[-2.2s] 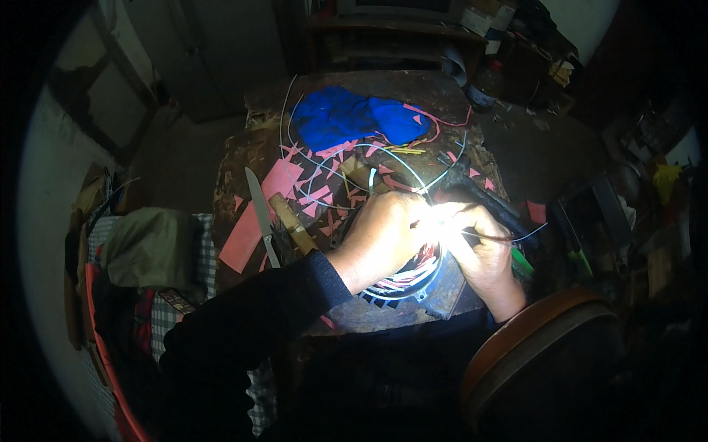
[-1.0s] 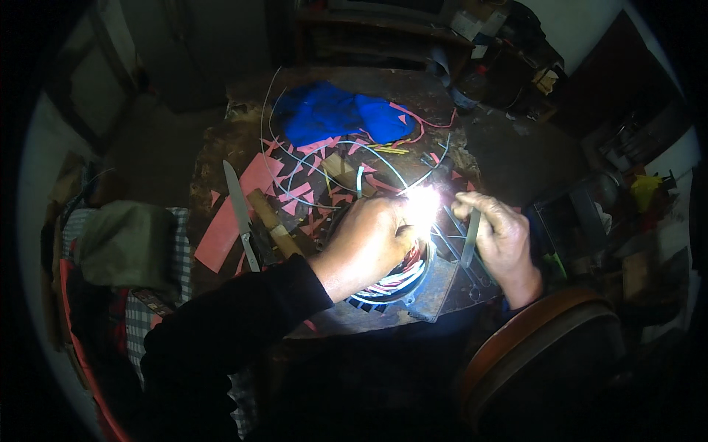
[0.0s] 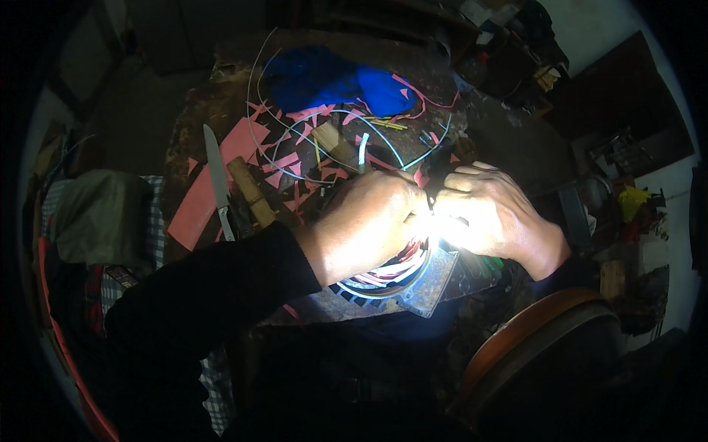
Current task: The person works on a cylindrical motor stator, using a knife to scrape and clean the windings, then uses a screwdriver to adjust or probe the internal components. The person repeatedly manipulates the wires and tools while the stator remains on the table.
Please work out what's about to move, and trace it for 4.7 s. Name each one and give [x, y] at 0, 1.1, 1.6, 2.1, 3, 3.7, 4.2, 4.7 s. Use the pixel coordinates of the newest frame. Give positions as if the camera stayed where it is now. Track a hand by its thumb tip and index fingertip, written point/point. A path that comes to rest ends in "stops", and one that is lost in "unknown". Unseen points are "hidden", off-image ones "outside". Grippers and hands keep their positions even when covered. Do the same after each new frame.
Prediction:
left hand: [418, 218]/[426, 222] [424, 219]/[420, 224] [423, 218]/[420, 227] [416, 218]/[422, 222] [429, 212]/[421, 216] [419, 206]/[424, 217] [418, 207]/[420, 218] [417, 211]/[429, 199]
right hand: [439, 230]/[446, 208] [462, 217]/[462, 209] [459, 222]/[450, 211] [460, 218]/[459, 213] [480, 180]/[476, 222] [428, 200]/[429, 227] [434, 192]/[432, 231] [461, 233]/[462, 215]

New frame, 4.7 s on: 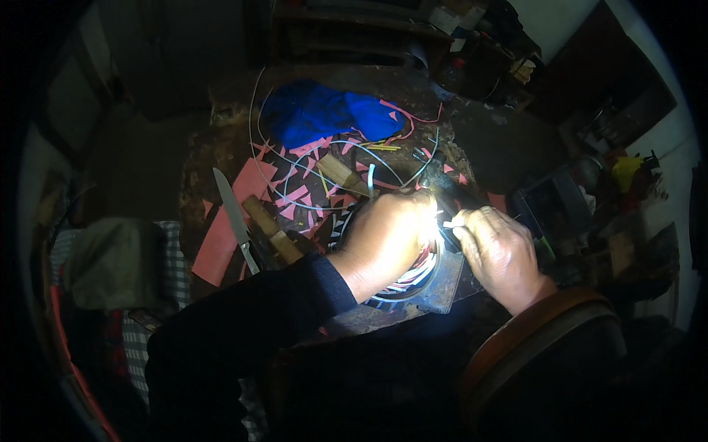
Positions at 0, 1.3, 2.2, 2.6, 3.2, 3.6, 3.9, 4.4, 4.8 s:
thin metal scraper blade: [456, 224] hidden [454, 203] [469, 200] [464, 215] [461, 224] [464, 222] [468, 220] [472, 217]
left hand: [421, 222]/[430, 209] [422, 227]/[424, 227] stops
right hand: [463, 234]/[461, 218] [441, 224]/[448, 220] [452, 214]/[453, 208] [466, 200]/[464, 186] [442, 232]/[445, 216] [455, 231]/[455, 210] [463, 220]/[468, 216] [458, 214]/[453, 212] [459, 222]/[464, 219]

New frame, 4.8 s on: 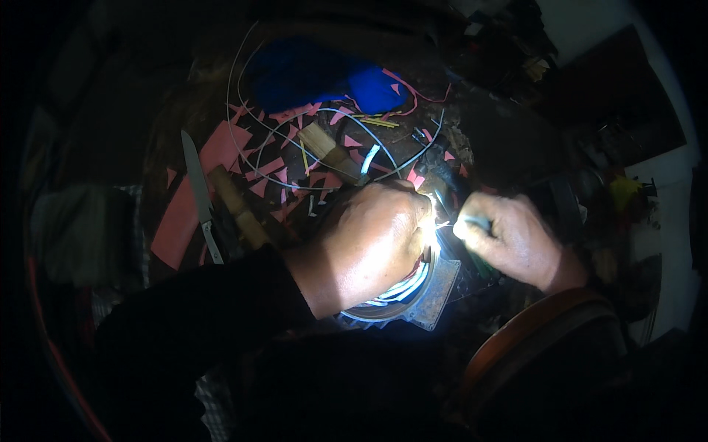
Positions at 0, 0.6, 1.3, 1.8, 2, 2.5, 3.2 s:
thin metal scraper blade: [476, 223] [466, 225] [456, 227] hidden hidden hidden [470, 218]
thin copper winding lead wire: [444, 224] [444, 226] [438, 218] [428, 217] [425, 218] [423, 218] [413, 216]
left hand: [420, 229]/[420, 233] [417, 231]/[424, 237] [417, 222]/[426, 219] [411, 225]/[423, 215] [410, 224]/[421, 214] [409, 225]/[418, 211] [399, 222]/[410, 212]
right hand: [460, 226]/[465, 223] [463, 199]/[454, 234] [462, 236]/[465, 221] [459, 223]/[467, 211] [449, 228]/[456, 214] [445, 230]/[451, 219] [478, 229]/[478, 217]

